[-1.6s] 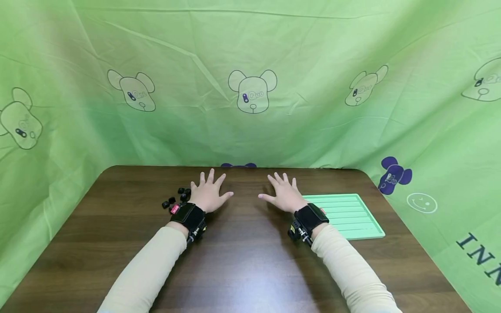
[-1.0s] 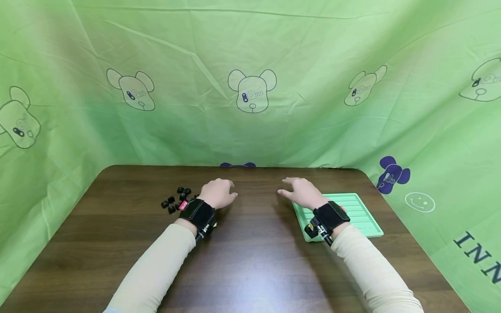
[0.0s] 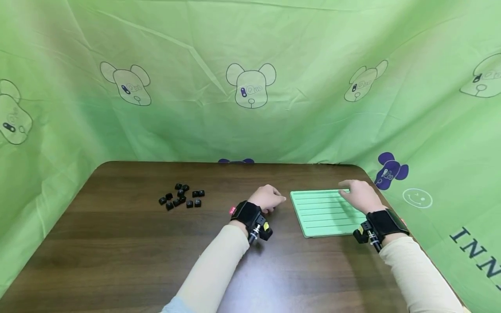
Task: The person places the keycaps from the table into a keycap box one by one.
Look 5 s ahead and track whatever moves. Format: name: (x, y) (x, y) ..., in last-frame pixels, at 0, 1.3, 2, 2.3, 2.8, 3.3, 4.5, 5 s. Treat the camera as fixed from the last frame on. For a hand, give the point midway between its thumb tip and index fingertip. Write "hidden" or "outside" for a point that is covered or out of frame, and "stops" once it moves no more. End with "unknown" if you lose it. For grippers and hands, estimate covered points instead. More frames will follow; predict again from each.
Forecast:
mint green keycap tray: (333, 212) (329, 211) (312, 209) (304, 209) (293, 209) (281, 209) (260, 214) (253, 216)
left hand: (289, 201) (301, 203) (281, 198) (273, 198) (260, 199) (248, 199) (225, 205) (218, 206)
right hand: (345, 189) (370, 206) (351, 206) (343, 206) (331, 206) (321, 205) (300, 207) (294, 209)

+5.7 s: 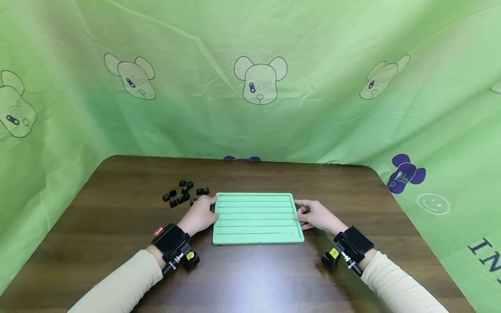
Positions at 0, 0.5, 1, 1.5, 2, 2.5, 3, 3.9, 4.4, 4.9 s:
black keycap: (202, 201) (202, 201) (202, 201) (203, 200) (202, 199) (202, 195) (207, 193) (247, 184) (271, 183) (279, 187)
left hand: (221, 206) (222, 205) (207, 193) (209, 199) (208, 202) (208, 197) (213, 196) (254, 186) (279, 186) (286, 188)

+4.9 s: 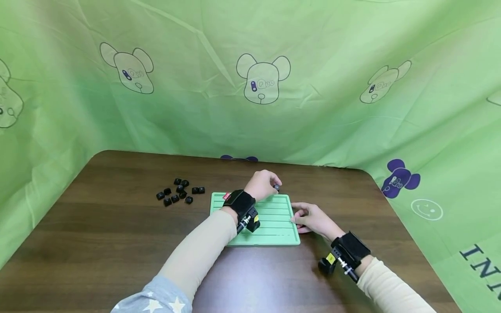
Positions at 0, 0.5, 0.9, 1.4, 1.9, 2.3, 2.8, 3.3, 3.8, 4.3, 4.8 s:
black keycap: (277, 188) (285, 193) (285, 197) stops
left hand: (284, 189) (291, 195) (289, 198) (290, 200) (291, 199) (290, 199) (288, 195) (265, 187) (228, 182) (211, 188) (209, 190)

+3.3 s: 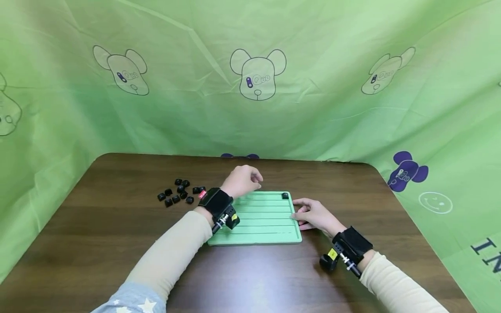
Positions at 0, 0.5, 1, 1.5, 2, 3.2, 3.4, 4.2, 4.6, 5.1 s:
black keycap: (202, 189) hidden hidden hidden (203, 188) (221, 177) (229, 173) (253, 179) (258, 182) (266, 186)
left hand: (265, 185) (228, 181) (211, 187) (210, 190) (209, 190) (228, 179) (238, 176) (262, 181) (265, 184) (274, 190)

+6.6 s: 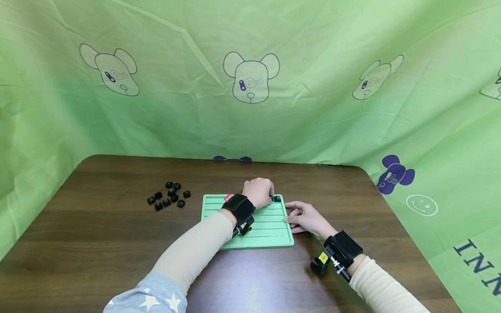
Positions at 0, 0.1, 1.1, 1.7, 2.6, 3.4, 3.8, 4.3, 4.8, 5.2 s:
black keycap: (186, 194) (186, 194) (186, 194) (186, 194) (186, 194) (189, 194) (191, 193) (198, 186) (211, 186) (223, 187)
left hand: (277, 200) (276, 199) (277, 196) (239, 175) (193, 191) (195, 197) (196, 195) (204, 189) (217, 189) (231, 190)

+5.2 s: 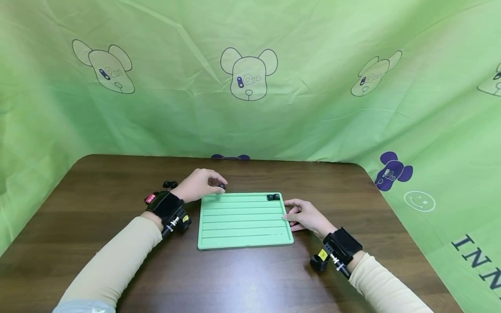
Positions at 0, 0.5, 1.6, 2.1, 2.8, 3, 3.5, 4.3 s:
black keycap: (222, 186) (235, 190) (254, 186) (262, 195) stops
left hand: (229, 189) (242, 194) (262, 188) (269, 199) stops

